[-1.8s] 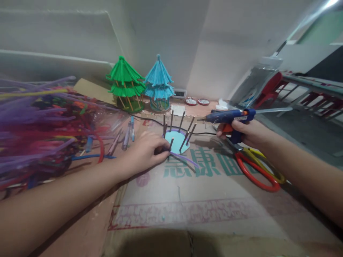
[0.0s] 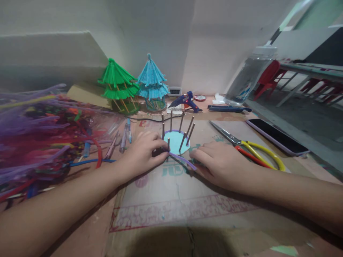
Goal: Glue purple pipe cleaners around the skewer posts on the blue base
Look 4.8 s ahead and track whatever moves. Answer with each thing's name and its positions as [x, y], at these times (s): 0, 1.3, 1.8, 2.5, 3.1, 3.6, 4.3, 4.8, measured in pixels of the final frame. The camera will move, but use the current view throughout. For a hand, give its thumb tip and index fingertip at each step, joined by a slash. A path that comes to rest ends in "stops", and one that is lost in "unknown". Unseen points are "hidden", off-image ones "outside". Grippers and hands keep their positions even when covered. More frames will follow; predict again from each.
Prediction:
left hand: [168, 152]/[167, 153] [167, 152]/[166, 149] [165, 149]/[164, 146] [167, 152]/[169, 151] [168, 153]/[169, 151] [168, 154]/[170, 152] [172, 152]/[170, 147] [170, 152]/[168, 146]
right hand: [190, 165]/[193, 163] [190, 160]/[189, 158] [189, 159]/[190, 159] [193, 160]/[189, 162] [195, 151]/[192, 154] [193, 147]/[194, 149] [191, 153]/[191, 155] [189, 152]/[192, 155]

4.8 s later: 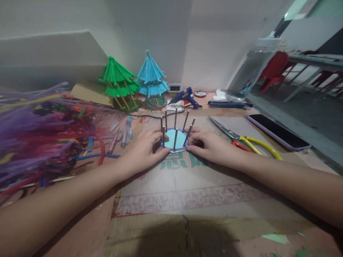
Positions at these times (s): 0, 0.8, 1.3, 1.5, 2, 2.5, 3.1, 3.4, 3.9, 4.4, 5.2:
left hand: [168, 147]/[167, 141] [162, 140]/[160, 144] [167, 154]/[167, 150] [166, 160]/[167, 157] [167, 151]/[169, 145] [170, 150]/[169, 149] [169, 150]/[167, 149] [169, 150]/[167, 150] [166, 153]/[164, 152] [160, 146]/[159, 147] [169, 151]/[170, 149]

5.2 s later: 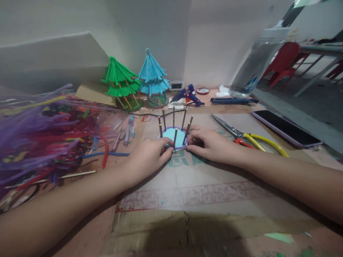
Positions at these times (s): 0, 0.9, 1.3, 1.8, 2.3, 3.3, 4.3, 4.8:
blue base with skewer posts and purple pipe cleaner rim: [174, 137] [175, 137] [175, 137] [175, 138] [173, 132] [179, 129] [163, 109] [144, 83]
left hand: [170, 149]/[172, 147] [171, 149]/[169, 147] [171, 151]/[169, 148] [159, 136]/[164, 138] [165, 131]/[167, 131] [168, 137]/[169, 134] [157, 114]/[152, 119] [136, 91]/[139, 98]
right hand: [187, 147]/[190, 147] [188, 147]/[190, 148] [187, 147]/[190, 147] [193, 140]/[193, 140] [193, 133]/[197, 130] [193, 144]/[185, 141] [236, 137]/[231, 126] [245, 141]/[237, 133]

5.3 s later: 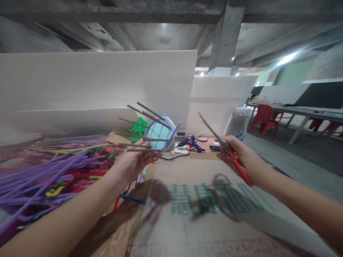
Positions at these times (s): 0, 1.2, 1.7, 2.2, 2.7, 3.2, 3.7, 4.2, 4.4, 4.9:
blue base with skewer posts and purple pipe cleaner rim: [159, 134] [166, 141] [166, 142] [164, 141] [165, 142] [166, 143] [162, 146] [175, 179] stops
scissors with red and yellow handles: hidden [218, 163] [224, 169] [222, 172] [221, 172] [223, 175] [227, 177] [211, 174] [213, 177] [213, 177]
left hand: [155, 142]/[154, 141] [161, 150]/[158, 149] [162, 148]/[159, 150] [163, 147]/[159, 148] [163, 147]/[157, 146] [161, 147]/[155, 149] [157, 149]/[155, 150] [164, 169]/[167, 166] [153, 174]/[154, 175] [167, 196]/[168, 187]

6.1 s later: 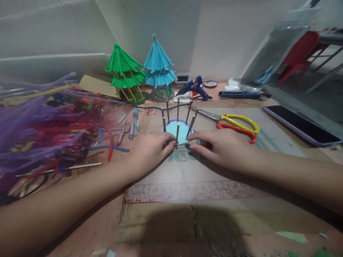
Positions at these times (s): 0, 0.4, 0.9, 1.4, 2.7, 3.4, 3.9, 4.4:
blue hot glue gun: [194, 86] [194, 86] [194, 86] [194, 86] [194, 86] [194, 86] [208, 76] [225, 63]
left hand: [175, 144]/[174, 142] [180, 145]/[181, 142] [167, 137]/[168, 134] [171, 139]/[170, 138] [173, 137]/[172, 139] [168, 139]/[170, 137] [174, 142]/[177, 140] [174, 142]/[176, 141]
right hand: [194, 145]/[189, 141] [186, 144]/[184, 141] [186, 142]/[183, 140] [187, 141]/[183, 140] [187, 141]/[183, 140] [219, 97]/[218, 100] unknown

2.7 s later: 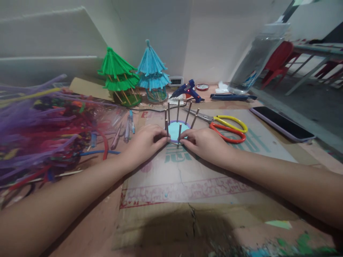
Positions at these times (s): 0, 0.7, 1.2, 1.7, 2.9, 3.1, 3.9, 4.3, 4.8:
blue hot glue gun: [187, 89] [187, 89] [201, 78] [215, 68] [209, 138] [209, 140] [209, 141] [208, 141] [229, 79]
right hand: [182, 141]/[178, 140] [211, 99]/[210, 101] unknown

